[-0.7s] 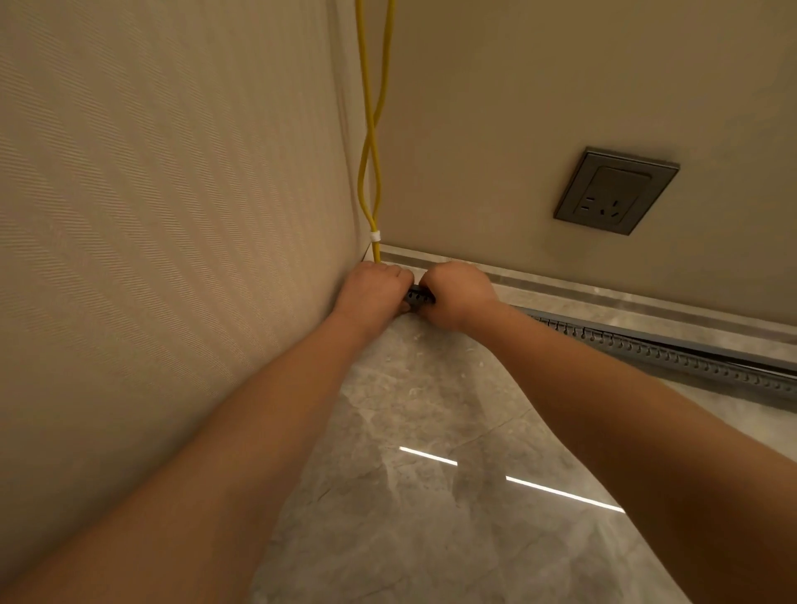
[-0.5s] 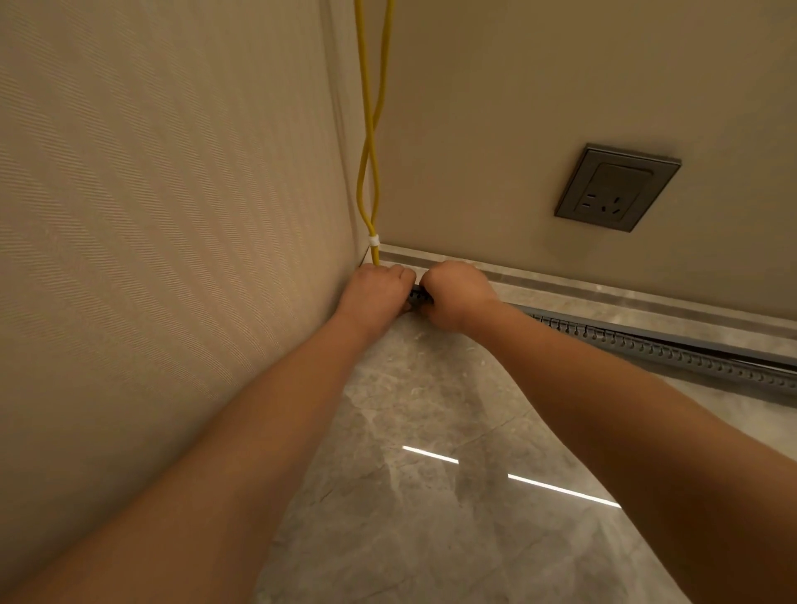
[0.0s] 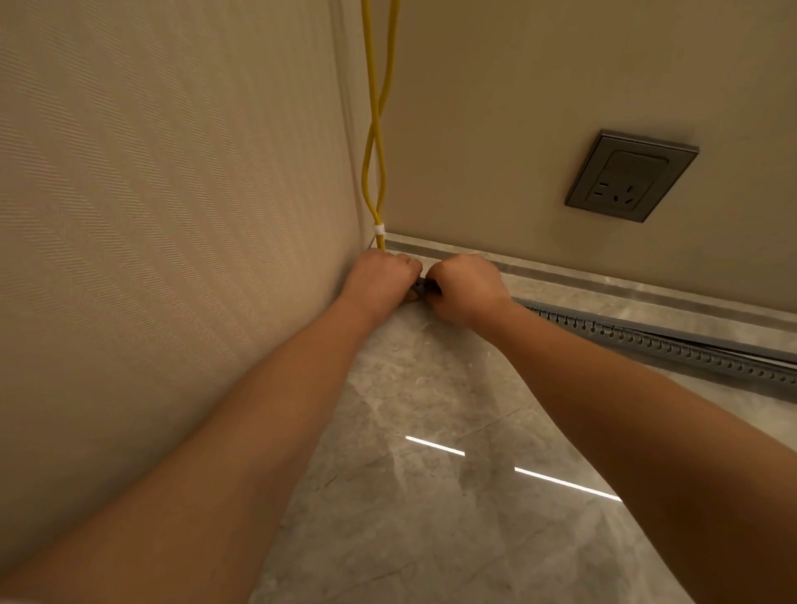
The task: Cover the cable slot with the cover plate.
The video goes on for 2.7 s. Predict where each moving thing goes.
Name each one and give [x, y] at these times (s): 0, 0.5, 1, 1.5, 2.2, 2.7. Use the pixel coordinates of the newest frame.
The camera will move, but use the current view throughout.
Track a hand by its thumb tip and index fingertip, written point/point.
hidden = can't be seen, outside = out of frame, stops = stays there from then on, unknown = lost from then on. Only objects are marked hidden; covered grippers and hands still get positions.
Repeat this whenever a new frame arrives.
long gray cover plate: [654, 331] [682, 352] [749, 375] [767, 378] outside [776, 326]
gray slotted cable duct: [648, 345] [677, 369] [748, 393] [742, 391] outside [769, 342]
left hand: [412, 283]/[403, 270] [432, 301]/[423, 284] [529, 333]/[527, 315] [688, 372]/[683, 349] [750, 363]/[741, 356] [721, 324]/[720, 302]
right hand: [434, 285]/[441, 292] [469, 309]/[458, 298] [580, 344]/[569, 337] [761, 389]/[731, 377] outside outside

